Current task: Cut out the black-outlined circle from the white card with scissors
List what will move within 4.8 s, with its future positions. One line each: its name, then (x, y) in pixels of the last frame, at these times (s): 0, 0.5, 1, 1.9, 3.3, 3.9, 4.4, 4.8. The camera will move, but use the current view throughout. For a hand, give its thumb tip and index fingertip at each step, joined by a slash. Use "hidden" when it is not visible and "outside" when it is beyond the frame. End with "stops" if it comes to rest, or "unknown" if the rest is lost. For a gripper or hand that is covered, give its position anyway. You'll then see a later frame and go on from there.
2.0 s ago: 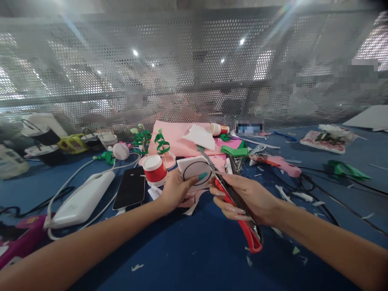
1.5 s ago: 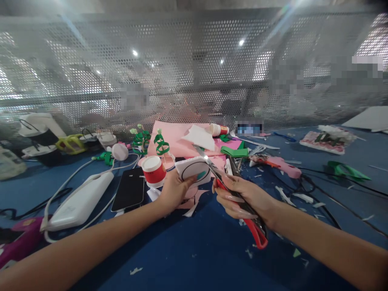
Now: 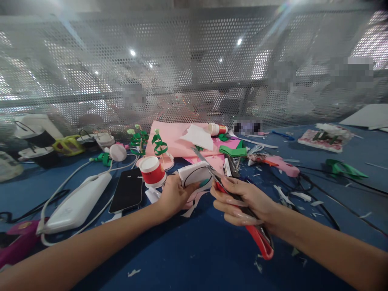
white card with black circle: (196, 175) (194, 171) (189, 168) (193, 170) (191, 170) (197, 174) (198, 170) (196, 168)
red and black scissors: (234, 200) (230, 194) (227, 194) (235, 200) (231, 201) (235, 206) (233, 197) (230, 193)
left hand: (203, 183)/(202, 171) (200, 175)/(198, 171) (195, 170)/(194, 167) (200, 175)/(199, 169) (197, 173)/(195, 169) (199, 183)/(198, 181) (202, 182)/(198, 174) (195, 173)/(192, 171)
right hand: (218, 177)/(224, 191) (221, 173)/(223, 188) (215, 173)/(229, 196) (218, 176)/(231, 197) (215, 180)/(215, 193) (217, 182)/(219, 196) (221, 175)/(220, 186) (219, 172)/(221, 186)

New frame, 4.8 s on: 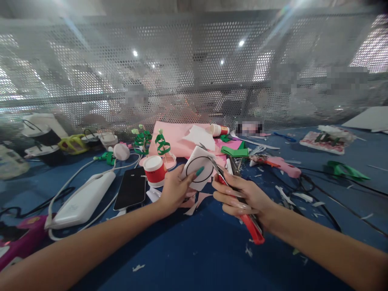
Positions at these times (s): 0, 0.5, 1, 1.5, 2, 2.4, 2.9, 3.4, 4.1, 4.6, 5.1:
red and black scissors: (233, 191) (237, 195) (237, 193) (235, 190) (237, 195) (238, 195) (239, 195) (240, 192) (241, 195) (240, 192) (240, 192)
left hand: (199, 172)/(195, 170) (199, 175)/(198, 171) (201, 178)/(197, 181) (199, 173)/(196, 174) (200, 172)/(198, 166) (202, 174)/(200, 169) (202, 177)/(201, 174) (205, 179)/(200, 182) (203, 174)/(200, 166) stops
right hand: (222, 171)/(224, 184) (223, 174)/(223, 184) (224, 172)/(224, 183) (222, 169)/(225, 183) (221, 173)/(224, 184) (223, 174)/(226, 185) (224, 175)/(226, 185) (225, 170)/(234, 189) (226, 166)/(228, 176) stops

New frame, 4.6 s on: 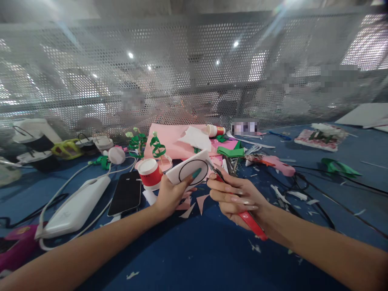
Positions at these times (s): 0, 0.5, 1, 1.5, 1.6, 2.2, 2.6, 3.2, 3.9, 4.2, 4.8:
white card with black circle: (190, 170) (190, 170) (190, 171) (193, 173) (194, 173) (188, 168) (192, 172) (194, 174) (194, 175) (196, 176) (193, 174)
left hand: (196, 176)/(193, 169) (195, 176)/(194, 170) (196, 176)/(192, 169) (199, 181)/(197, 177) (199, 181)/(198, 179) (195, 174)/(191, 167) (200, 179)/(197, 169) (199, 179)/(199, 170) (202, 182)/(199, 172) (202, 186)/(202, 175) (199, 179)/(198, 171)
right hand: (218, 168)/(221, 179) (217, 170)/(219, 178) (218, 171)/(220, 179) (219, 171)/(236, 192) (219, 171)/(234, 190) (216, 172)/(224, 182) (218, 172)/(234, 190) (217, 170)/(231, 191) (216, 172)/(230, 195) (216, 170)/(233, 196) (214, 173)/(230, 196)

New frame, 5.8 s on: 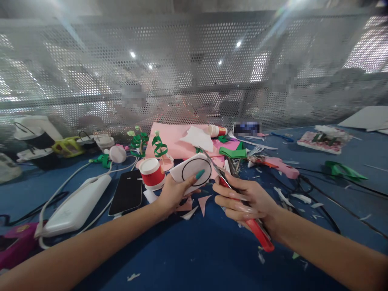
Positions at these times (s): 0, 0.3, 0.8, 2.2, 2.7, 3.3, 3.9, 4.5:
white card with black circle: (193, 171) (192, 170) (196, 174) (199, 178) (194, 175) (197, 178) (193, 172) (194, 174)
left hand: (201, 176)/(197, 166) (199, 175)/(193, 165) (204, 181)/(202, 170) (207, 186)/(205, 178) (203, 180)/(201, 170) (207, 188)/(206, 176) (201, 177)/(197, 168) (203, 180)/(201, 173)
right hand: (220, 172)/(237, 196) (220, 172)/(236, 195) (220, 172)/(239, 198) (221, 171)/(239, 197) (218, 175)/(228, 194) (221, 176)/(222, 190) (221, 174)/(228, 191) (220, 178)/(218, 189)

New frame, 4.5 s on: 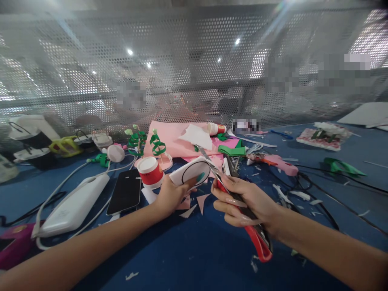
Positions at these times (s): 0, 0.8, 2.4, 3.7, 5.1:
red and black scissors: (235, 200) (232, 200) (238, 207) (235, 200) (234, 205)
left hand: (201, 179)/(199, 171) (199, 177)/(197, 167) (203, 186)/(200, 181) (202, 183)/(200, 178) (202, 180)/(199, 173)
right hand: (218, 176)/(216, 187) (215, 178)/(215, 189) (213, 183)/(222, 195) (215, 179)/(222, 190) (210, 185)/(213, 193)

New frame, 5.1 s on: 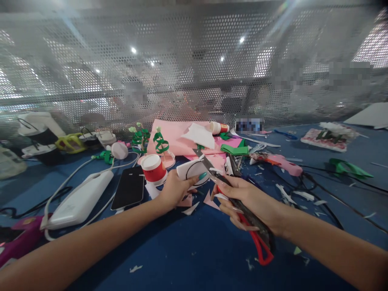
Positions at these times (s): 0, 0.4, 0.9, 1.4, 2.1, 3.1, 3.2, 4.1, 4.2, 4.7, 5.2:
red and black scissors: (237, 202) (238, 208) (237, 193) (238, 197) (238, 199) (237, 195) (238, 195) (243, 199) (243, 198) (239, 194) (237, 195)
left hand: (205, 177)/(201, 170) (204, 183)/(199, 190) (203, 178)/(197, 176) (200, 173)/(195, 170) (202, 181)/(198, 181) (201, 172)/(198, 163) (201, 172)/(198, 163) (205, 183)/(203, 174) (206, 182)/(204, 173) (205, 179)/(201, 167) (205, 177)/(202, 169)
right hand: (213, 182)/(216, 190) (212, 183)/(214, 194) (218, 173)/(225, 182) (216, 177)/(219, 189) (217, 179)/(222, 190) (220, 169)/(237, 193) (219, 170)/(236, 194) (224, 172)/(237, 191) (224, 171)/(239, 192) (221, 167)/(232, 184) (219, 168)/(234, 188)

